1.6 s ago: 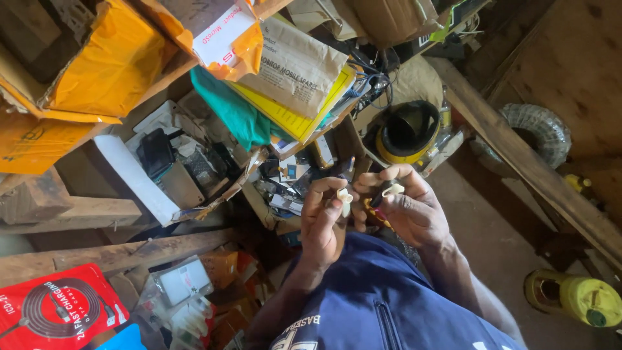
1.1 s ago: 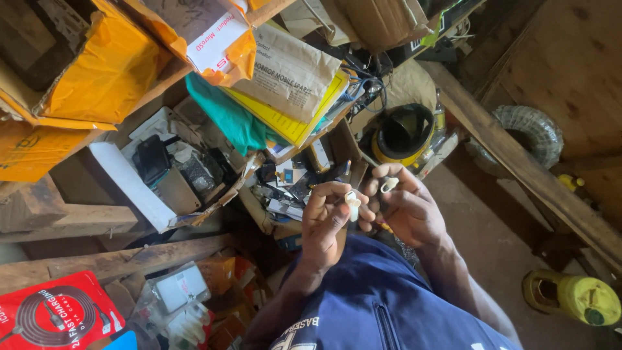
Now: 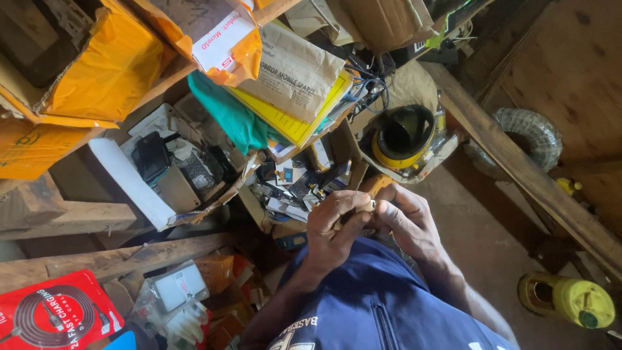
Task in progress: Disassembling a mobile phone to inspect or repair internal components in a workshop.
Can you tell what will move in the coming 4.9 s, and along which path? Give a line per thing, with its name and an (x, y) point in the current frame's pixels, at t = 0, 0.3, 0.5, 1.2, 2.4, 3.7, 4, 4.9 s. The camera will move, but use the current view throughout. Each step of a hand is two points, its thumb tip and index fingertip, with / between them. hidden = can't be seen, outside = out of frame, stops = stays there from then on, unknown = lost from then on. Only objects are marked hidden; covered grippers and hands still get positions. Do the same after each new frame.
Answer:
long cream plastic piece: (367, 205) (369, 203) (373, 201) (399, 200) (421, 203) (422, 176) (413, 175) (435, 188)
brown paper envelope: (294, 74) (294, 74) (294, 74) (294, 74) (282, 87) (225, 204) (174, 194) (156, 153)
taped cardboard box flap: (131, 184) (131, 184) (131, 184) (131, 184) (131, 184) (131, 184) (131, 184) (118, 168)
left hand: (369, 212)/(365, 196) (370, 211)/(364, 196) (372, 209)/(366, 194) (328, 137)/(311, 128) (265, 108)/(251, 118) (233, 222)/(228, 221) (190, 205)/(177, 196) (139, 124)/(111, 122)
right hand: (374, 207)/(371, 218) (375, 203)/(374, 214) (385, 199)/(378, 211) (416, 195)/(410, 203) (437, 201)/(432, 214) (438, 170)/(438, 183) (429, 167)/(429, 181) (453, 185)/(456, 204)

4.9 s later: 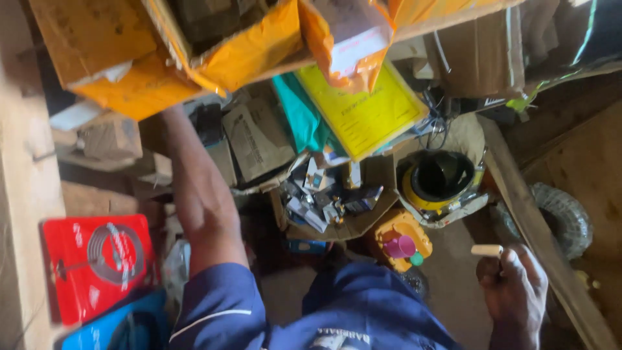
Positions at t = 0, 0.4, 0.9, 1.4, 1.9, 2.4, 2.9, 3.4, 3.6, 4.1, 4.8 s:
long cream plastic piece: (487, 250) (493, 248) (470, 222) (468, 207) (464, 229) (432, 230) (424, 254) (429, 268) (436, 267) (439, 254) (425, 259)
small cream plastic cap: hidden hidden hidden hidden hidden hidden hidden (440, 256) (442, 254) (450, 253) (460, 251)
taped cardboard box flap: (184, 133) (183, 125) (180, 159) (242, 126) (240, 133) (249, 135) stops
left hand: (211, 96)/(186, 86) (210, 74)/(193, 66) (185, 109)/(182, 95) (181, 176)/(185, 156) (271, 163)/(267, 154) (386, 214)/(388, 205) (426, 258)/(426, 242) (427, 263)/(421, 251) (439, 267)/(435, 256) (434, 253)/(429, 244) (427, 254)/(426, 245)
right hand: (509, 253)/(505, 272) (513, 252)/(499, 255) (488, 221)/(479, 230) (487, 209)/(479, 217) (482, 233)/(478, 245) (448, 232)/(439, 247) (468, 247)/(434, 249) (439, 268)/(440, 255) (443, 266)/(443, 253) (441, 270)/(444, 261) (495, 239)/(452, 232)

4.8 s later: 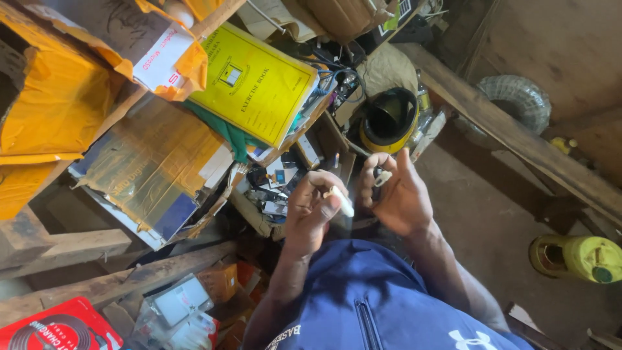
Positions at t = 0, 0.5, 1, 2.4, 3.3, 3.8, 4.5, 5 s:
long cream plastic piece: (341, 200) (347, 191) (351, 197) (349, 193) (350, 202) (354, 197) (361, 198) (400, 198)
small cream plastic cap: (382, 177) (379, 176) (374, 187) (387, 183) (391, 193) (392, 188) (394, 193) (433, 197)
small black plastic casing: (376, 192) (371, 187) (367, 182) (375, 183) (376, 195) (377, 189) (383, 190) (421, 196)
left hand: (338, 195)/(340, 187) (364, 197)/(365, 184) (372, 193)/(370, 192) (383, 190)/(376, 175) (385, 201)/(380, 183) (388, 197)/(385, 177) (392, 198)/(391, 179) (427, 204)/(426, 189)
right hand: (405, 151)/(368, 164) (392, 170)/(383, 156) (391, 177)/(375, 158) (388, 186)/(384, 178) (390, 201)/(387, 188) (390, 197)/(389, 184) (396, 196)/(391, 187) (429, 205)/(430, 192)

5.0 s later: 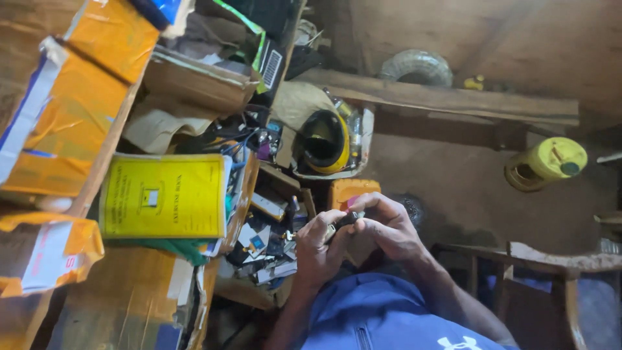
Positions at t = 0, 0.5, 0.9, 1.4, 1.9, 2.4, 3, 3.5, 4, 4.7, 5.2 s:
long cream plastic piece: (329, 232) (425, 216) (514, 218) outside outside hidden hidden outside outside outside outside
small cream plastic cap: (358, 215) (449, 202) (532, 208) outside outside outside outside outside outside outside outside
small black plastic casing: (346, 220) (440, 204) (526, 210) outside outside outside outside outside outside outside outside
left hand: (353, 225)/(346, 212) (452, 215)/(443, 203) (545, 221)/(530, 208) outside outside outside outside outside outside outside outside
right hand: (356, 224)/(353, 211) (457, 208)/(446, 198) (539, 213)/(528, 211) outside outside outside outside outside outside outside outside

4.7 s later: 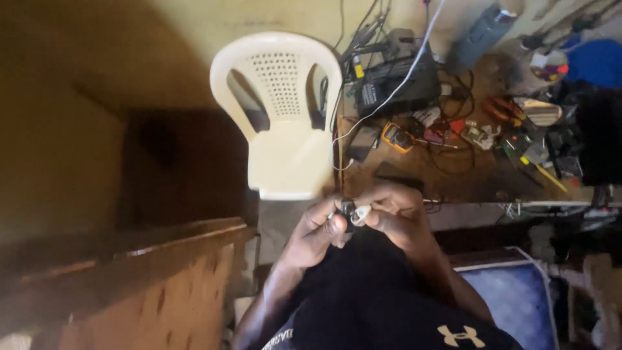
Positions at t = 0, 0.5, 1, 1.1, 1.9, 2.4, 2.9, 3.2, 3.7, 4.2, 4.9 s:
long cream plastic piece: (331, 216) (471, 184) (598, 197) (589, 194) (506, 294) outside (530, 324) (498, 262) (509, 289) (520, 318) hidden
small cream plastic cap: (361, 214) (481, 178) (569, 181) (562, 180) (501, 260) (534, 318) (526, 295) hidden hidden hidden hidden
small black plastic casing: (348, 211) (468, 180) (567, 188) (558, 187) (498, 268) (531, 330) (526, 311) (495, 253) (488, 253) (504, 288) (468, 253)
left hand: (340, 219)/(352, 226) (472, 190)/(469, 191) (594, 197)/(569, 198) (587, 199)/(565, 199) (520, 288)/(506, 285) (544, 344)/(533, 343) (529, 315)/(526, 315) (506, 258)/(503, 261) (485, 257)/(486, 255) (504, 293)/(506, 288) (473, 260)/(477, 261)
right hand: (363, 223)/(356, 204) (491, 180)/(470, 167) (586, 181)/(549, 171) (581, 185)/(546, 176) (514, 264)/(500, 257) (545, 322)/(524, 309) (529, 289)/(519, 282) (497, 240)/(483, 240) (494, 245)/(481, 241) (512, 286)/(497, 276) (475, 255)/(466, 259)

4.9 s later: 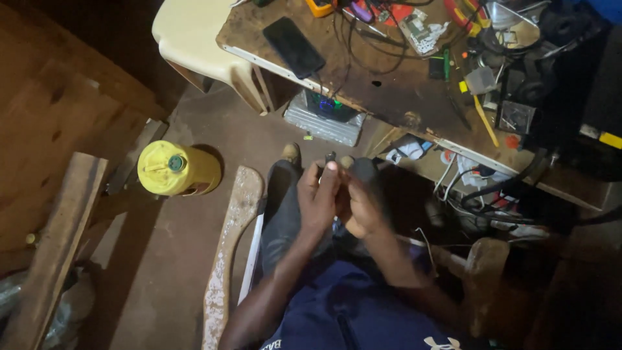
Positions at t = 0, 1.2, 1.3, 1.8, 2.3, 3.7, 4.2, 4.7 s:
small black plastic casing: (330, 159) (393, 74) (397, 73) (377, 82) (382, 146) (350, 179) (354, 177) (363, 189)
left hand: (328, 166)/(336, 174) (393, 78)/(393, 84) (402, 75)/(400, 83) (380, 88)/(383, 95) (376, 143)/(390, 145) (346, 180)/(356, 174) (355, 180)/(355, 178) (371, 193)/(372, 184)
right hand: (340, 169)/(327, 173) (417, 100)/(419, 94) (417, 99)/(417, 95) (433, 109)/(432, 112) (417, 142)/(425, 141) (369, 198)/(367, 183) (367, 186)/(371, 182) (380, 179)/(383, 177)

